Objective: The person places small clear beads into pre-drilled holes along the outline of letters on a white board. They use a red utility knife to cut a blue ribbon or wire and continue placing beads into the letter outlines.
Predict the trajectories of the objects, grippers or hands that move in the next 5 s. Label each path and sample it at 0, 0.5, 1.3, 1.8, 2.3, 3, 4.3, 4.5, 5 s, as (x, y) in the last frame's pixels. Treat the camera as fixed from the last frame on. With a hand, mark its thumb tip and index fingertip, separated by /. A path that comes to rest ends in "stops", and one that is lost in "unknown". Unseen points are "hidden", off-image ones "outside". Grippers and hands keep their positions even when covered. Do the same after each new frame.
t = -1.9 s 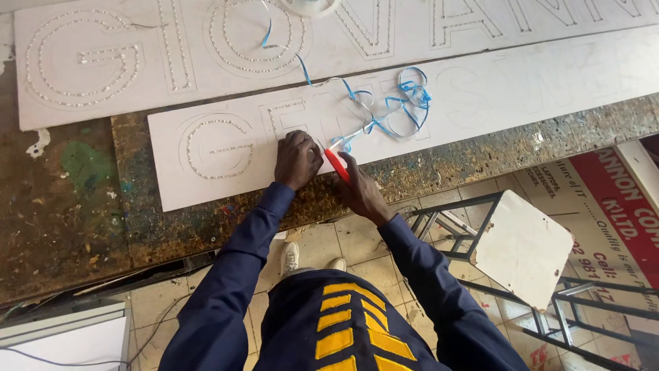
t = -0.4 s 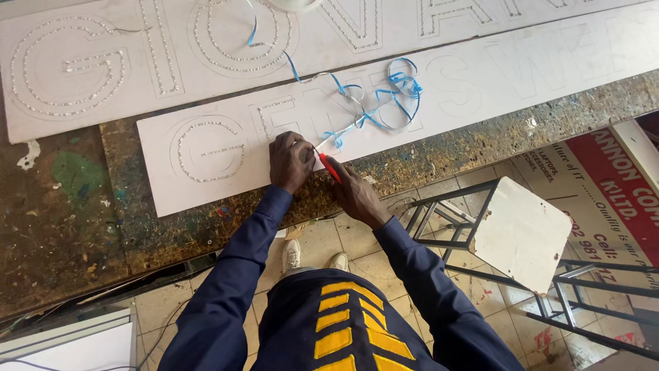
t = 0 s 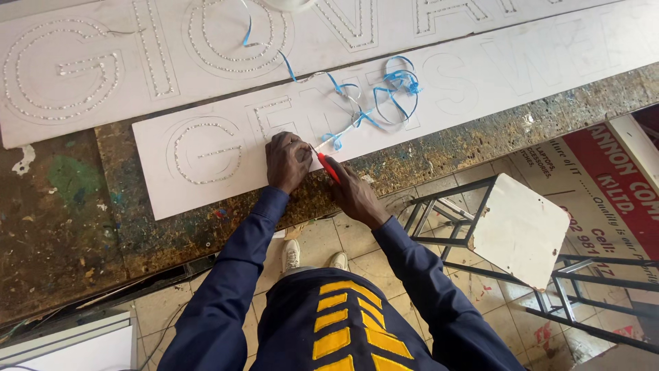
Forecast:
red utility knife: (327, 167) (328, 168) (327, 167) (326, 167) (325, 166) (321, 165) (322, 173) (323, 173) (332, 149)
right hand: (331, 184)/(325, 157) (330, 185)/(325, 157) (328, 185)/(322, 155) (329, 186)/(323, 159) (326, 185)/(321, 158) (322, 183)/(315, 157) (327, 194)/(321, 164) (326, 196)/(319, 166) (335, 171)/(336, 145)

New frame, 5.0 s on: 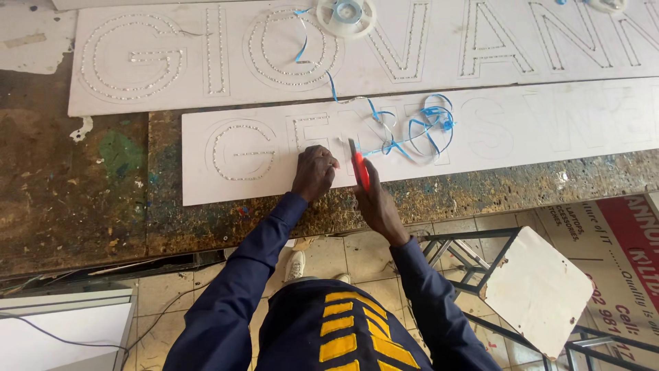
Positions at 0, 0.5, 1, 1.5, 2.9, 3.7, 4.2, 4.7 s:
red utility knife: (359, 168) (351, 145) (357, 144) (352, 144) (356, 147) (354, 141) (352, 92) (378, 76)
LED strip with curly blue backing ribbon: (412, 132) (412, 132) (412, 132) (412, 132) (412, 132) (410, 127) (400, 126) (401, 124)
left hand: (332, 170)/(335, 168) (338, 167)/(338, 154) (333, 163)/(336, 150) (340, 166)/(339, 153) (330, 151)/(327, 139) (335, 148)/(333, 148) (313, 144)/(314, 142) (311, 140)/(309, 124)
right hand: (358, 189)/(364, 165) (343, 167)/(356, 135) (348, 161)/(358, 138) (344, 161)/(353, 138) (349, 163)/(354, 144) (349, 154)/(355, 139) (346, 103)/(356, 85) (320, 119)/(318, 104)

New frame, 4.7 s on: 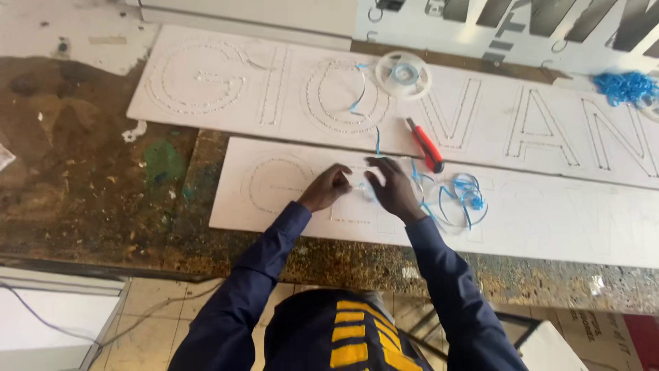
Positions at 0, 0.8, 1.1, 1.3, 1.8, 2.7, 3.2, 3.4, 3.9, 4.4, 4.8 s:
left hand: (348, 190)/(350, 173) (333, 184)/(335, 173) (336, 186)/(339, 175) (334, 187)/(337, 176) (330, 183)/(333, 178) (331, 186)/(332, 179) (331, 187)/(334, 179) (332, 186)/(334, 179) (332, 187)/(333, 182) (333, 189)/(335, 186) (333, 188)/(336, 191)
right hand: (364, 173)/(365, 158) (404, 187)/(404, 168) (345, 189)/(341, 176) (342, 186)/(342, 187) (343, 187)/(342, 186) (342, 189)/(338, 185) (341, 189)/(338, 186) (341, 189)/(337, 186) (347, 188)/(342, 183) (361, 191)/(359, 186) (362, 192)/(360, 187)

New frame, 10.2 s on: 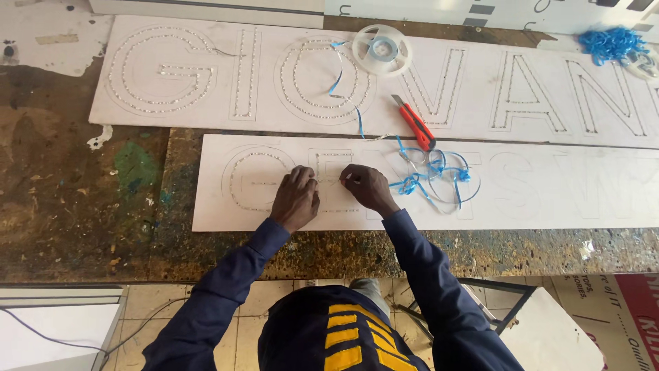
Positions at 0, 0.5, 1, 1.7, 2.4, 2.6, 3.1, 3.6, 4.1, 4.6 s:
left hand: (315, 193)/(313, 189) (317, 201)/(315, 186) (319, 188)/(321, 183) (338, 205)/(331, 179) (347, 209)/(337, 183) (346, 207)/(340, 183) (345, 205)/(344, 185) (344, 183)/(344, 180) (307, 183)/(311, 178) (315, 184)/(316, 183)
right hand: (345, 183)/(341, 179) (346, 184)/(342, 179) (346, 184)/(342, 179) (345, 183)/(342, 180) (346, 184)/(344, 176) (350, 183)/(350, 178) (357, 183)/(353, 177) (359, 183)/(353, 178) (348, 186)/(349, 181) (348, 186)/(347, 181)

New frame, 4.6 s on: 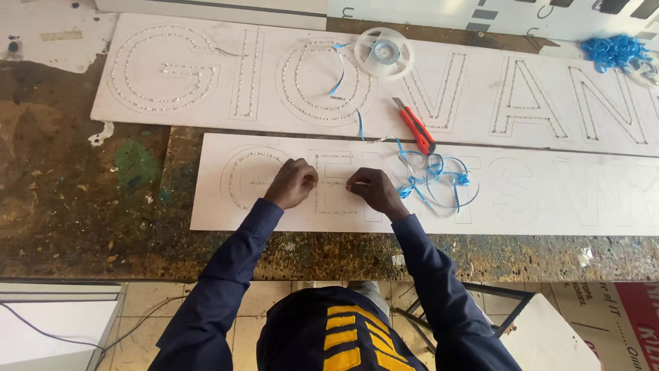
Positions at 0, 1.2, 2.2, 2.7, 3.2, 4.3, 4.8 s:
left hand: (314, 184)/(315, 183) (319, 178)/(321, 175) (323, 184)/(321, 177) (322, 184)/(321, 177) (321, 183)/(320, 165) (333, 198)/(347, 188) (336, 183)/(343, 181)
right hand: (347, 187)/(346, 182) (356, 182)/(356, 179) (358, 181)/(358, 178) (360, 183)/(359, 180) (360, 186)/(357, 183) (360, 186)/(353, 181) (365, 175)/(359, 176)

